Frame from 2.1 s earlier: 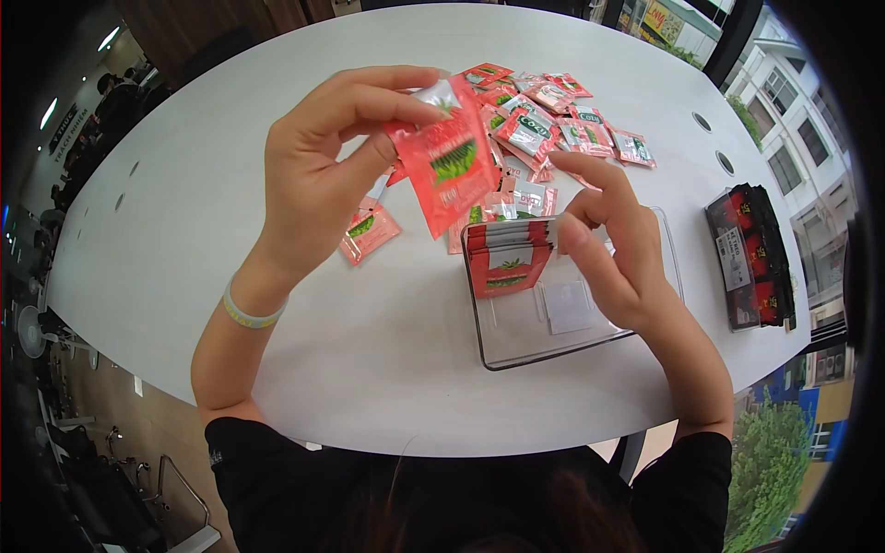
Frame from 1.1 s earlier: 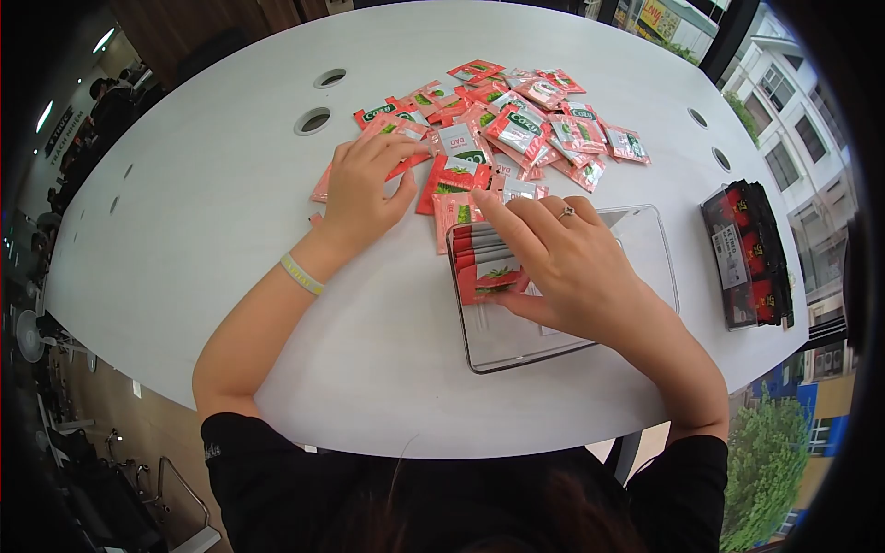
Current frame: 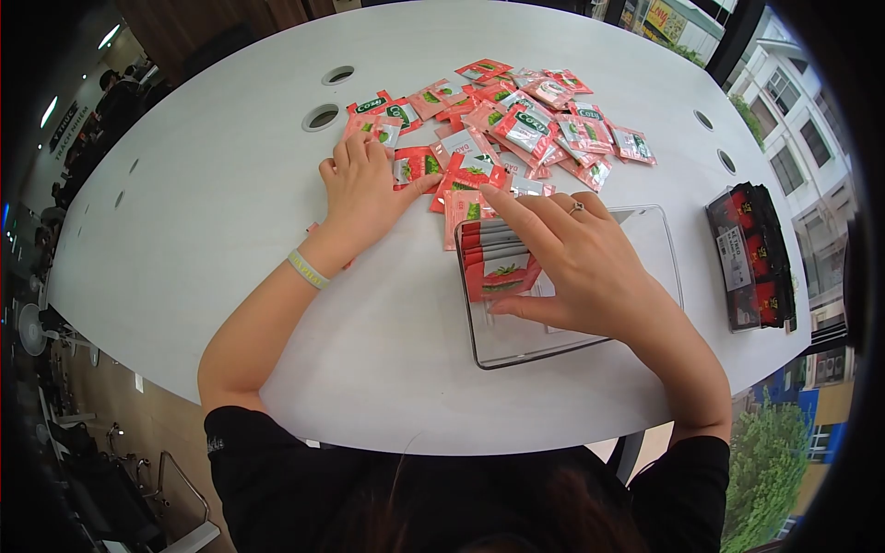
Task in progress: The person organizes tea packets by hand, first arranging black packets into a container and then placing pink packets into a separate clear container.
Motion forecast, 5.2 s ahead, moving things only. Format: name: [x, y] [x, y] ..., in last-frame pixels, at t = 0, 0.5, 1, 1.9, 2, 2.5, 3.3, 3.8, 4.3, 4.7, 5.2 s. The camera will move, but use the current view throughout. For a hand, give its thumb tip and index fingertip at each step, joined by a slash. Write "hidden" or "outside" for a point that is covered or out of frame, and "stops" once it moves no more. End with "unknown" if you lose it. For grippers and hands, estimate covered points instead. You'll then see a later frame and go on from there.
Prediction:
red strawberry tea packet: [413, 167] [412, 98] [508, 263] [510, 307] [508, 307] [507, 287] [510, 288] hidden hidden hidden hidden
red strawberry tea packet: [469, 178] [469, 178] [469, 178] [469, 178] [469, 178] [478, 169] [446, 107] [555, 273] [535, 279] [527, 271] [528, 278]
left hand: [429, 180]/[382, 164] [423, 123]/[405, 106] [504, 282]/[494, 230] [465, 200]/[431, 168] [469, 212]/[429, 176] [465, 205]/[435, 185] [412, 140]/[407, 130] [513, 287]/[505, 281] [508, 288]/[496, 244] [496, 274]/[504, 227] [511, 262]/[513, 235]
right hand: [506, 301]/[494, 192] [503, 303]/[508, 174] [537, 326]/[519, 152] [537, 294]/[482, 208] [535, 295]/[484, 208] [519, 309]/[484, 202] [511, 285]/[535, 148] [551, 280]/[538, 230] [535, 278]/[492, 193] [540, 269]/[520, 174] [536, 275]/[515, 205]

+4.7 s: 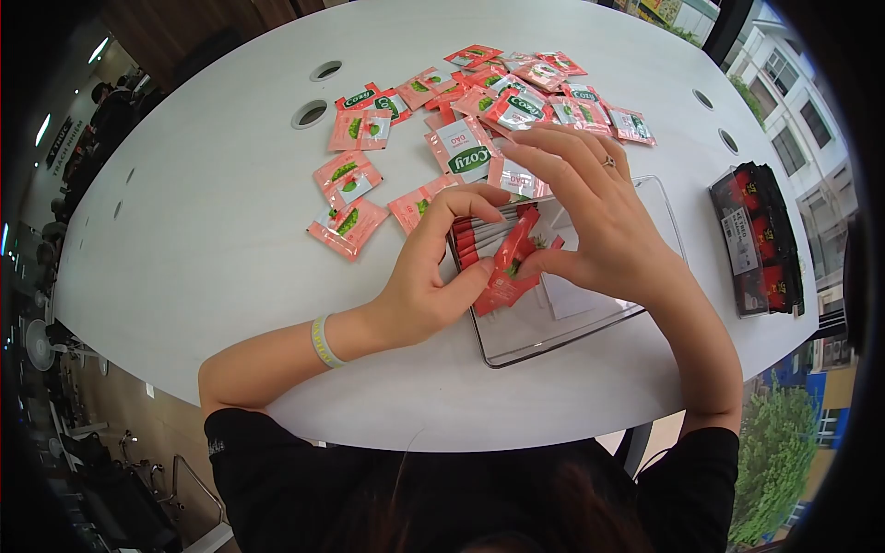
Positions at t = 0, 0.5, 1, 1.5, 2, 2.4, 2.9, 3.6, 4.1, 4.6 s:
red strawberry tea packet: [512, 263] [514, 271] [515, 266] [517, 265] [502, 276] [507, 277] [509, 295] [499, 296] [487, 272] [487, 272]
red strawberry tea packet: hidden hidden hidden hidden hidden hidden [445, 89] [426, 89] [472, 176] [508, 203]
left hand: [487, 265]/[492, 216] [503, 252]/[503, 224] [488, 279]/[474, 272] [493, 285]/[464, 276] [425, 167]/[405, 145] [422, 117]/[417, 99] [426, 109]/[437, 94] [382, 154]/[401, 118] [410, 236]/[439, 203] [431, 257]/[478, 224]
right hand: [535, 258]/[506, 158] [531, 264]/[503, 191] [533, 260]/[490, 164] [516, 291]/[480, 192] [512, 289]/[469, 188] [511, 294]/[476, 182] [514, 304]/[473, 203] [504, 308]/[467, 190] [511, 261]/[478, 161] [524, 211]/[501, 139]

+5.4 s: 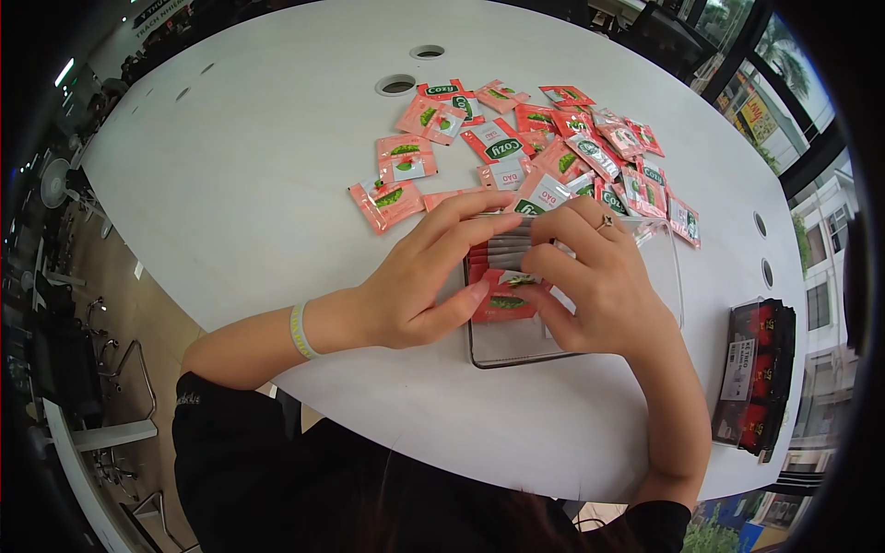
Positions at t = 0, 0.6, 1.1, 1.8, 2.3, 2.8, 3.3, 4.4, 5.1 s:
red strawberry tea packet: [505, 296] [512, 295] [512, 289] [511, 291] [517, 288] [526, 279] [519, 273] [499, 273] [496, 272]
clear plastic container: [570, 293] [570, 293] [570, 293] [570, 293] [570, 293] [583, 291] [574, 280] [560, 282] [545, 280]
left hand: [476, 284]/[517, 221] [483, 296]/[510, 207] [493, 314]/[507, 205] [492, 309]/[503, 239] [505, 395]/[549, 349] [513, 415]/[568, 325] [516, 359]/[565, 317] [489, 350]/[470, 334] [480, 344]/[457, 323]
right hand: [542, 287]/[544, 271] [527, 306]/[513, 225] [524, 304]/[508, 212] [524, 303]/[494, 206] [529, 300]/[499, 194] [537, 298]/[519, 188] [541, 294]/[519, 181] [577, 123]/[606, 117] [585, 114]/[597, 102]

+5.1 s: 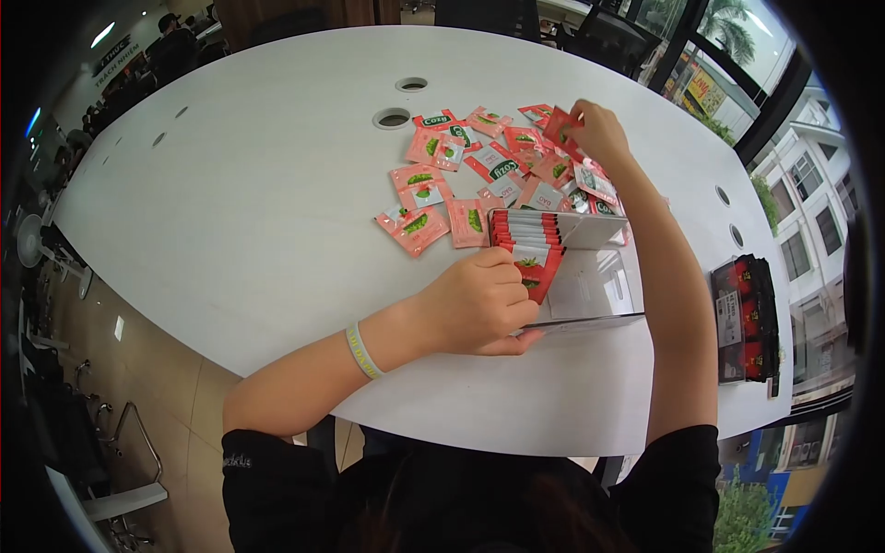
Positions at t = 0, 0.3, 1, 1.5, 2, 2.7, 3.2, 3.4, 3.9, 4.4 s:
red strawberry tea packet: [563, 131] [575, 121] [547, 304] [536, 291] [538, 287] [547, 280] [546, 288] stops
left hand: [529, 333]/[510, 318] [534, 336]/[520, 323] [538, 329]/[538, 330] [541, 331]/[558, 332] [532, 343]/[521, 338] [533, 348]/[524, 335] [625, 299]/[638, 254] [594, 267]/[611, 222] [598, 185]/[633, 148] [536, 162]/[583, 125]
right hand: [566, 131]/[574, 119] [605, 134]/[599, 113] [602, 301]/[569, 291] [547, 284]/[533, 255] [540, 301]/[536, 242] [508, 153]/[528, 119] [511, 156]/[509, 145] [511, 148]/[512, 141] [510, 152]/[514, 146] [527, 169]/[502, 139]

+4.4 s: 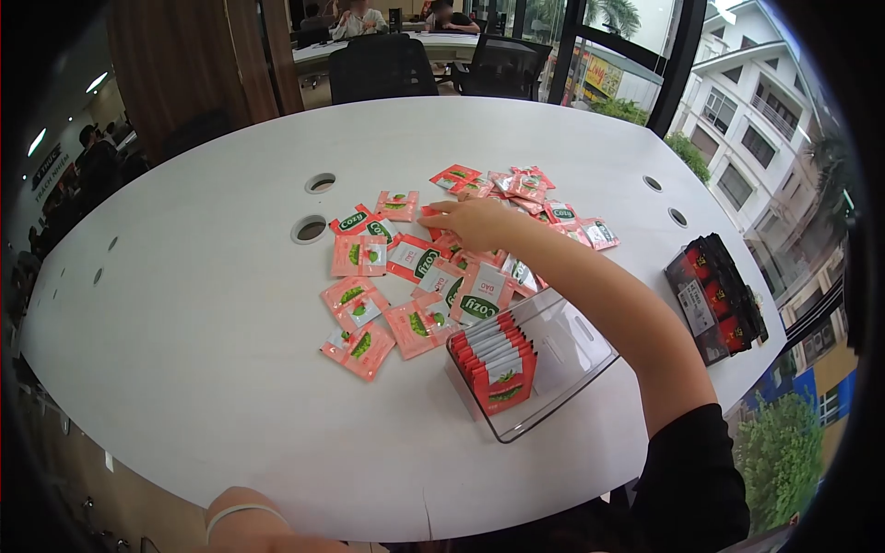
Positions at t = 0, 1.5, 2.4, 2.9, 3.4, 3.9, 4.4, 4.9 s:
red strawberry tea packet: [437, 218] [453, 210] [558, 329] [517, 395] [509, 396] [512, 398] [540, 388] [540, 388]
clear plastic container: [534, 362] [534, 362] [534, 362] [543, 345] [539, 343] [541, 340] [540, 337] [551, 341]
left hand: [451, 391]/[495, 343] outside [552, 499]/[554, 496] [545, 458]/[542, 452] [538, 446]/[534, 443] [543, 441]/[532, 447] [543, 445]/[528, 448] [555, 445]/[542, 447]
right hand: [454, 245]/[422, 222] [457, 212]/[460, 195] [560, 341]/[566, 305] [533, 402]/[527, 379] [531, 398]/[513, 376] [532, 396]/[517, 378] [589, 429]/[577, 424] [733, 490]/[734, 496]

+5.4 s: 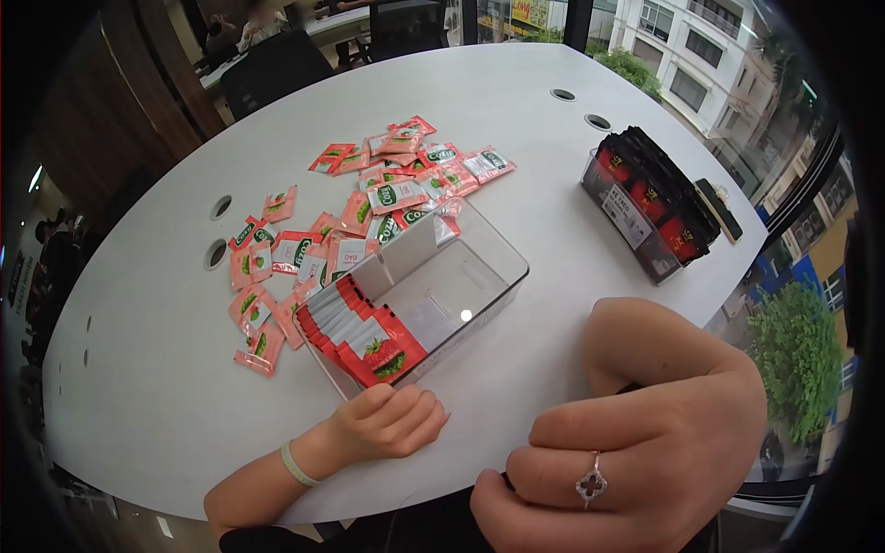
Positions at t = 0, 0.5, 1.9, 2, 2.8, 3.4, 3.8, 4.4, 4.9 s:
red strawberry tea packet: [380, 351] [380, 351] [358, 345] [358, 344] [362, 333] [361, 327] [354, 332] stops
red strawberry tea packet: [332, 158] [332, 158] [332, 158] [332, 158] [342, 159] [335, 140] [422, 236] [401, 309] [392, 311]
clear plastic container: [413, 301] [412, 296] [407, 296] [409, 296] [392, 303] [405, 296] [403, 295] [398, 295] [405, 294]
left hand: [430, 408]/[423, 405] [428, 411]/[422, 405] [403, 382]/[413, 350] [404, 381]/[410, 346] [389, 376]/[390, 340] [392, 371]/[386, 343] [381, 364]/[378, 345] [383, 360]/[384, 346] [389, 360]/[382, 358]
right hand: [504, 446]/[445, 450] [553, 445]/[492, 470] [455, 251]/[366, 231] [405, 193]/[342, 166] [347, 166]/[327, 162] [347, 129]/[333, 144] [472, 218]/[433, 248] [424, 304]/[398, 307] [397, 332]/[331, 279]

